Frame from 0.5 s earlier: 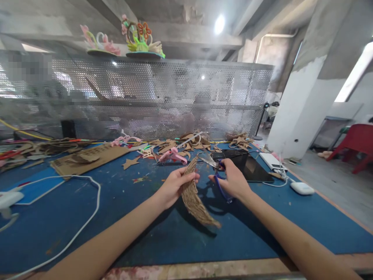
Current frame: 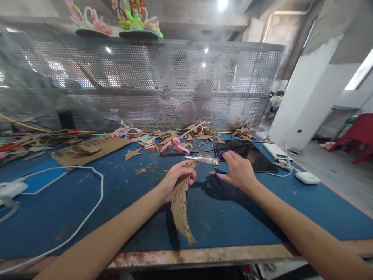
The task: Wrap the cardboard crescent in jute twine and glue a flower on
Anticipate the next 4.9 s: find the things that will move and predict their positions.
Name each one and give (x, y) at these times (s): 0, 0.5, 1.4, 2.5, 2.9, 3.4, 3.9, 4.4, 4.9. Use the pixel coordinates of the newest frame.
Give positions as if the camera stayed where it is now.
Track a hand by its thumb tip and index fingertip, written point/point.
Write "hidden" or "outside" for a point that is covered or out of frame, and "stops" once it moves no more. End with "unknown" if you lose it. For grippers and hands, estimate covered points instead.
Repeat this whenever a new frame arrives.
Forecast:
twine-covered cardboard crescent: (179, 204) (165, 191) (183, 194) (185, 191) (187, 187) (180, 172) (178, 170) (181, 169) (181, 171)
blue-handled scissors: (217, 163) (218, 163) (217, 162) (225, 157) (229, 158) (223, 162) (214, 174) (214, 173) (214, 176)
left hand: (196, 171)/(194, 168) (184, 164)/(191, 160) (191, 165)/(189, 159) (192, 166)/(188, 159) (185, 160)/(192, 162) (172, 153)/(180, 150) (162, 150)/(167, 148) (165, 153)/(168, 153) (167, 154)/(169, 154)
right hand: (212, 169)/(221, 162) (213, 167)/(224, 161) (215, 165)/(226, 162) (218, 160)/(228, 164) (219, 159)/(229, 160) (215, 165)/(227, 164) (210, 177)/(219, 169) (211, 176)/(220, 170) (210, 179)/(220, 175)

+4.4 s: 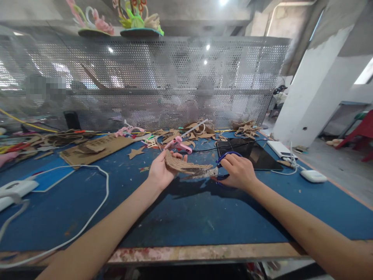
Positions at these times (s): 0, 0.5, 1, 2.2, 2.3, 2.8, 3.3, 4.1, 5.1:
twine-covered cardboard crescent: (184, 167) (184, 169) (178, 170) (192, 189) (192, 188) stops
blue-handled scissors: (217, 171) (217, 174) (231, 155) (222, 178) stops
left hand: (168, 151)/(171, 151) (169, 152)/(171, 152) (168, 148)/(172, 148) (197, 161)/(204, 168) (197, 161)/(203, 168) stops
right hand: (214, 173)/(223, 168) (213, 177)/(223, 173) (223, 158)/(232, 159) (224, 140)/(227, 140) (224, 139)/(226, 139) (215, 143)/(217, 141) (215, 144)/(215, 142) (212, 140)/(212, 139) (207, 139)/(207, 142)

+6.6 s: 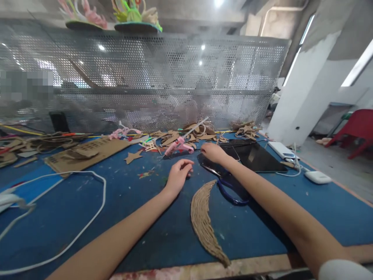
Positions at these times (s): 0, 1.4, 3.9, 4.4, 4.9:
right hand: (201, 156)/(200, 151) (205, 154)/(203, 152) (199, 167)/(196, 163) stops

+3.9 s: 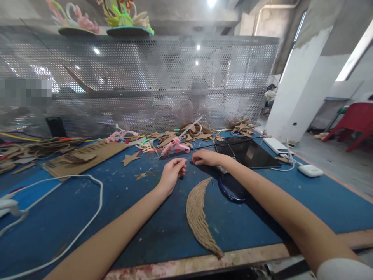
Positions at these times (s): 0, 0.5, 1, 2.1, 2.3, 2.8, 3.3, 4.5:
right hand: (195, 167)/(192, 163) (193, 167)/(191, 163) (194, 166)/(192, 162) (196, 154)/(195, 149) (195, 160)/(194, 154) (196, 156)/(196, 151) (189, 163)/(188, 160) (194, 161)/(192, 155)

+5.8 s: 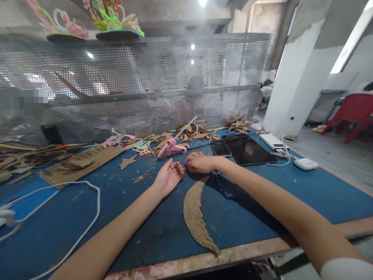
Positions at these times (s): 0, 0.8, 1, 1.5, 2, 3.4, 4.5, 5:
twine-covered cardboard crescent: (194, 214) (194, 214) (194, 214) (194, 214) (195, 222) (187, 182) (185, 160) (181, 158)
right hand: (191, 171)/(192, 173) (182, 167)/(183, 168) (182, 162)/(175, 160) (202, 181)/(199, 180) (212, 186)/(204, 183) (188, 148)/(199, 156) (198, 143)/(203, 151) (192, 146)/(199, 153)

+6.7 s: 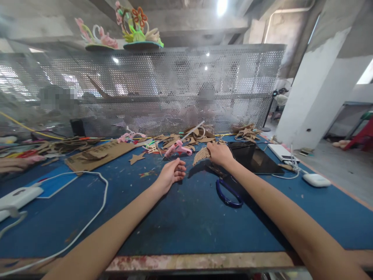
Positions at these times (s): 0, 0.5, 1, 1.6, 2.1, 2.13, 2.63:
twine-covered cardboard crescent: (202, 156) (211, 138) (218, 143) (221, 148) (189, 161) (188, 162) (189, 168)
right hand: (207, 154)/(208, 148) (206, 143)/(208, 140) (214, 130)/(209, 134) (218, 126)/(218, 137) (186, 148)/(185, 157) (184, 152)/(185, 158) (185, 160)/(184, 162)

